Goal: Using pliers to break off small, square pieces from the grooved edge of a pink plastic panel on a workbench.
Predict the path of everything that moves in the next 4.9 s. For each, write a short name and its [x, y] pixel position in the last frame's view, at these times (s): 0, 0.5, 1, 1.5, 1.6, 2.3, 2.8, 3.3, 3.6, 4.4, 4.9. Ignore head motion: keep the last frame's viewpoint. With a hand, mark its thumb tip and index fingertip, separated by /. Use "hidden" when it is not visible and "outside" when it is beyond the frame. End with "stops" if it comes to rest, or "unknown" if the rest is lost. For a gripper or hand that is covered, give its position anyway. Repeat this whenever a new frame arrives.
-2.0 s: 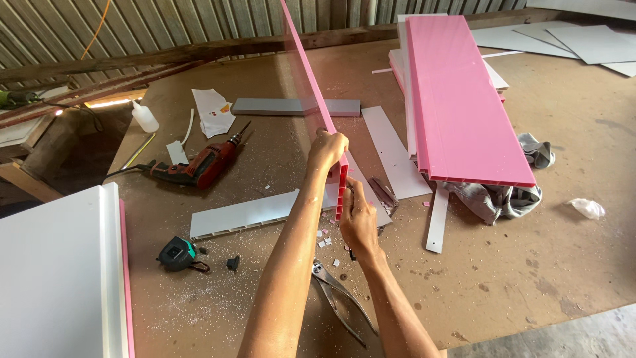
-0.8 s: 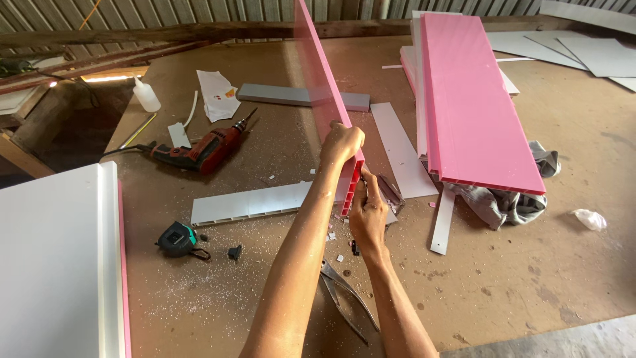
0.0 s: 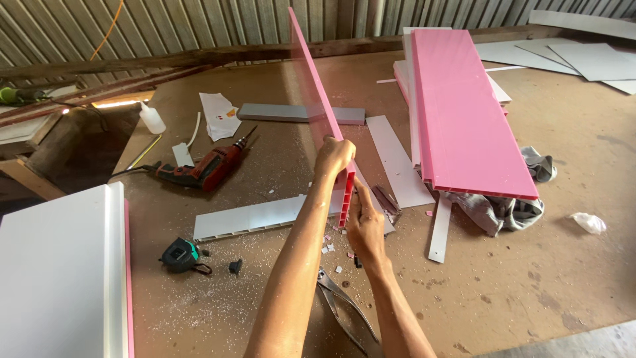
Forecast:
pink hollow plastic panel: [321, 109] [322, 110] [322, 115] [316, 111] [315, 112] [323, 121] [307, 121] [309, 141] [311, 151] [308, 153] [320, 146]
grey utility knife: [357, 229] [355, 228] [354, 229] [361, 237] [377, 255] [424, 290] stops
left hand: [349, 153]/[333, 144] [355, 154]/[336, 143] [353, 152]/[337, 144] [345, 152]/[331, 147] [347, 154]/[331, 147] [351, 167]/[332, 152] [330, 174]/[313, 147] [297, 205]/[288, 183] [292, 215]/[284, 198] [286, 208]/[281, 209] [287, 212]/[296, 221]
right hand: [357, 197]/[353, 181] [357, 193]/[354, 180] [358, 194]/[352, 190] [357, 209]/[352, 195] [361, 224]/[360, 208] [376, 254]/[382, 233] [353, 215]/[354, 221] [354, 217]/[351, 214] [356, 222]/[363, 205] [357, 225]/[357, 199] [333, 216]/[347, 174]

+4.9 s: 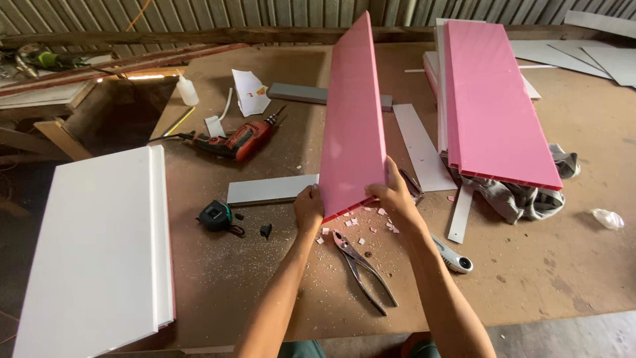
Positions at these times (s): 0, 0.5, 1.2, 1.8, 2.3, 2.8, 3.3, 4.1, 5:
pink hollow plastic panel: [353, 124] [346, 122] [343, 114] [332, 104] [332, 105] [336, 103] [335, 98] [333, 96] [340, 97]
metal pliers: [362, 268] [362, 268] [362, 268] [362, 268] [373, 257] [383, 227] [378, 220] [382, 213] [380, 200]
left hand: [314, 187]/[321, 197] [323, 182]/[319, 187] [334, 183]/[327, 189] [360, 145]/[333, 124] [345, 142]/[332, 120] [354, 141]/[347, 130] [364, 142]/[346, 132] [358, 138]/[349, 133] [365, 141]/[349, 134]
right hand: [364, 189]/[378, 152] [375, 175]/[380, 150] [367, 170]/[369, 143] [348, 209]/[365, 177] [378, 266]/[373, 274] [379, 254]/[368, 224] [376, 255]/[361, 210] [369, 210]/[373, 228] [379, 214]/[381, 227]

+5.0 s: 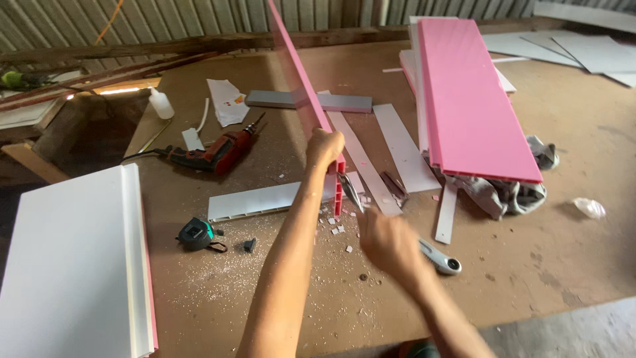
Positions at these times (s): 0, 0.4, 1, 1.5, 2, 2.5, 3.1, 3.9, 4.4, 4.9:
metal pliers: [359, 206] [353, 210] [355, 218] [359, 191] [355, 216] [347, 215] [350, 256] [352, 262] stops
grey utility knife: [434, 256] [434, 256] [434, 256] [434, 256] [434, 256] [434, 256] [434, 256] [385, 218] [289, 151] [278, 143]
left hand: [341, 145]/[326, 139] [340, 145]/[323, 137] [340, 143]/[322, 135] [339, 143]/[324, 139] [335, 143]/[328, 137] [331, 142]/[325, 140] [331, 142]/[326, 137] [347, 120]/[313, 132] [362, 125]/[323, 128] [362, 124]/[324, 126]
right hand: [360, 219]/[363, 232] [358, 226]/[360, 228] [356, 227]/[356, 230] [369, 197]/[374, 212] [354, 229]/[359, 236] [348, 226]/[349, 231] [343, 272]/[359, 264] [405, 226]/[407, 215] [367, 177]/[349, 151] [372, 166]/[352, 152]

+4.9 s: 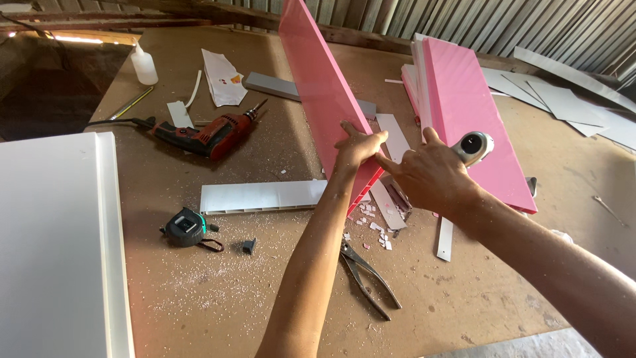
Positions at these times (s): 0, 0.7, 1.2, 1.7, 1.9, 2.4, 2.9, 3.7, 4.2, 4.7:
grey utility knife: [457, 155] [443, 144] [446, 140] [439, 139] [438, 139] [446, 148] [444, 162] [450, 159] [446, 156] [440, 164]
right hand: [410, 179]/[386, 161] [401, 168]/[398, 172] [393, 166]/[408, 181] [396, 163]/[403, 180] [399, 165]/[409, 179] [405, 169]/[413, 176] [398, 176]/[396, 173] [394, 181]/[388, 166] [402, 176]/[390, 165] [398, 177]/[393, 171]

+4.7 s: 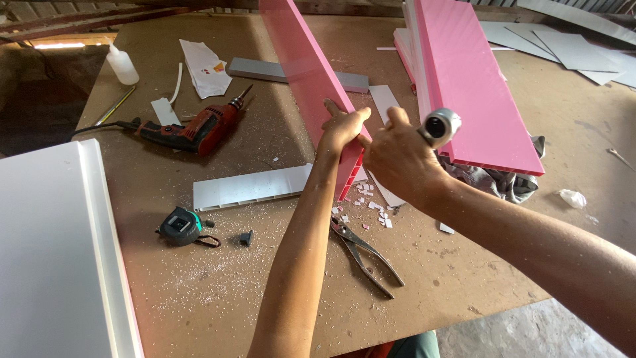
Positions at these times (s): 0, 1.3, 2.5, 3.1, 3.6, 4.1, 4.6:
grey utility knife: [427, 134] [439, 122] [430, 123] [430, 127] [441, 140] [405, 232] [374, 205]
right hand: [386, 152]/[381, 146] [390, 154]/[384, 148] [390, 147]/[378, 138] [389, 148]/[381, 139] [381, 159]/[375, 139] [392, 199]/[388, 181] [375, 174]/[366, 154]

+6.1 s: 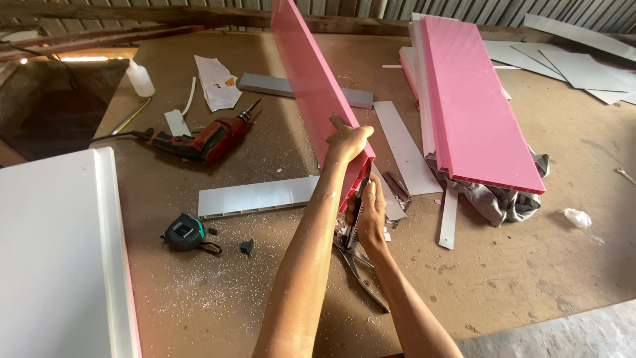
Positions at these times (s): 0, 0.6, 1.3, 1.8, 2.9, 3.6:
pink hollow plastic panel: [321, 97] [315, 92] [316, 90] [307, 93] [323, 85] [322, 90]
left hand: [375, 128]/[330, 121] [346, 136]/[316, 126] [334, 130]/[317, 137] [327, 123]/[311, 130] [357, 119]/[322, 123] [360, 117]/[322, 122]
right hand: [372, 184]/[359, 171] [358, 185]/[346, 167] [354, 189]/[344, 165] [358, 186]/[349, 162] [354, 187]/[351, 165] [365, 189]/[355, 173]

